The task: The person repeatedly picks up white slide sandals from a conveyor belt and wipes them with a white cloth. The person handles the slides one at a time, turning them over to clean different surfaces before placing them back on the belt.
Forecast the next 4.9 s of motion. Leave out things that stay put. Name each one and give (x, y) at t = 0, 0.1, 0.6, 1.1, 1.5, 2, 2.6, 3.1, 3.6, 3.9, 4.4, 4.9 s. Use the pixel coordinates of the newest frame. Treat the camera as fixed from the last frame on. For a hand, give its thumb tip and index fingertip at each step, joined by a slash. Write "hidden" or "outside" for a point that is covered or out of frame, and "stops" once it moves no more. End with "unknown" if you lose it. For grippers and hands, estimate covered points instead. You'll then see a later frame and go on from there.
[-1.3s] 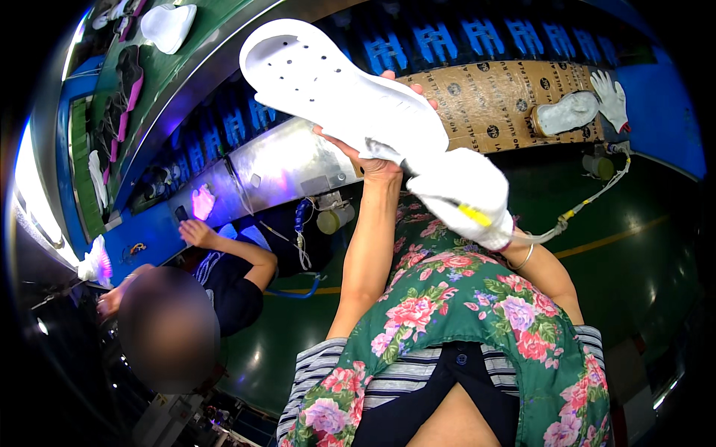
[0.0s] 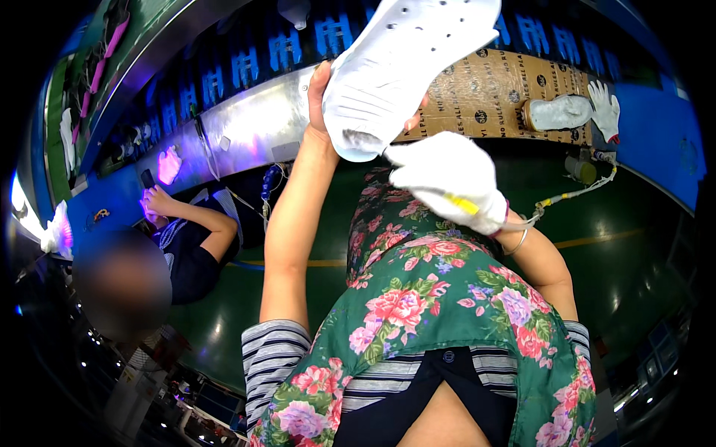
white perforated shoe sole: (401, 61) (411, 69) (416, 59) (406, 62) (393, 64) hidden hidden hidden hidden hidden hidden hidden
white perforated shoe sole: hidden hidden hidden hidden hidden hidden outside (368, 153) (384, 124) (381, 122) (359, 107) (306, 92)
yellow-handled brush with attached tube: (431, 188) (411, 212) (429, 175) (458, 143) (456, 168) (486, 130) (462, 127) (399, 125) (418, 109) (450, 127) (399, 173) (402, 167)
left hand: (307, 64)/(410, 57) (308, 59)/(411, 61) (327, 50)/(414, 54) (322, 58)/(400, 55) (306, 88)/(396, 68) outside (134, 67)/(122, 58) (301, 119)/(355, 104) (335, 120)/(397, 93) (326, 118)/(398, 87) (302, 113)/(366, 80) (263, 113)/(361, 86)
right hand: (407, 196)/(395, 191) (402, 216)/(388, 214) (401, 190)/(394, 184) (439, 144)/(438, 134) (438, 155)/(435, 140) (471, 130)/(473, 117) (449, 127)/(447, 116) (386, 139)/(380, 124) (408, 112)/(390, 92) (412, 123)/(396, 109) (384, 167)/(370, 151) (382, 181)/(364, 176)

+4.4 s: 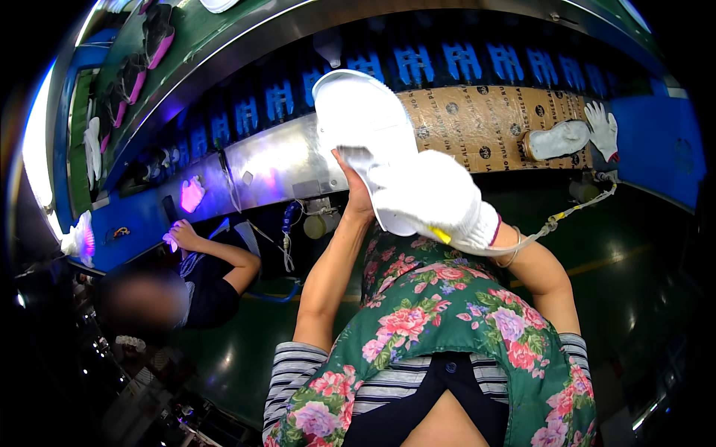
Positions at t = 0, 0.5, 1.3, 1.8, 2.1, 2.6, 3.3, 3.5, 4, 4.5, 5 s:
white perforated shoe sole: (374, 151) (328, 137) (334, 129) (395, 140) (401, 156) (385, 142) (372, 162) (368, 148) (389, 127) (370, 114) (365, 102)
yellow-handled brush with attached tube: (408, 209) (412, 204) (407, 226) (409, 229) (413, 224) (428, 201) (432, 177) (427, 173) (411, 175) (421, 173) (437, 170)
left hand: (324, 155)/(380, 125) (288, 154)/(375, 132) (282, 134)/(363, 107) (352, 124)/(398, 122) (403, 127)/(408, 132) (371, 99)/(404, 116) (325, 156)/(369, 133) (322, 171)/(372, 129) (362, 157)/(408, 128) (330, 152)/(389, 102) (331, 134)/(398, 88)
right hand: (396, 204)/(384, 191) (394, 217)/(379, 212) (394, 234)/(384, 230) (392, 238)/(380, 228) (397, 237)/(382, 233) (416, 209)/(408, 202) (419, 183)/(409, 173) (415, 179)/(407, 165) (404, 180)/(392, 161) (413, 177)/(406, 163) (414, 179)/(412, 165)

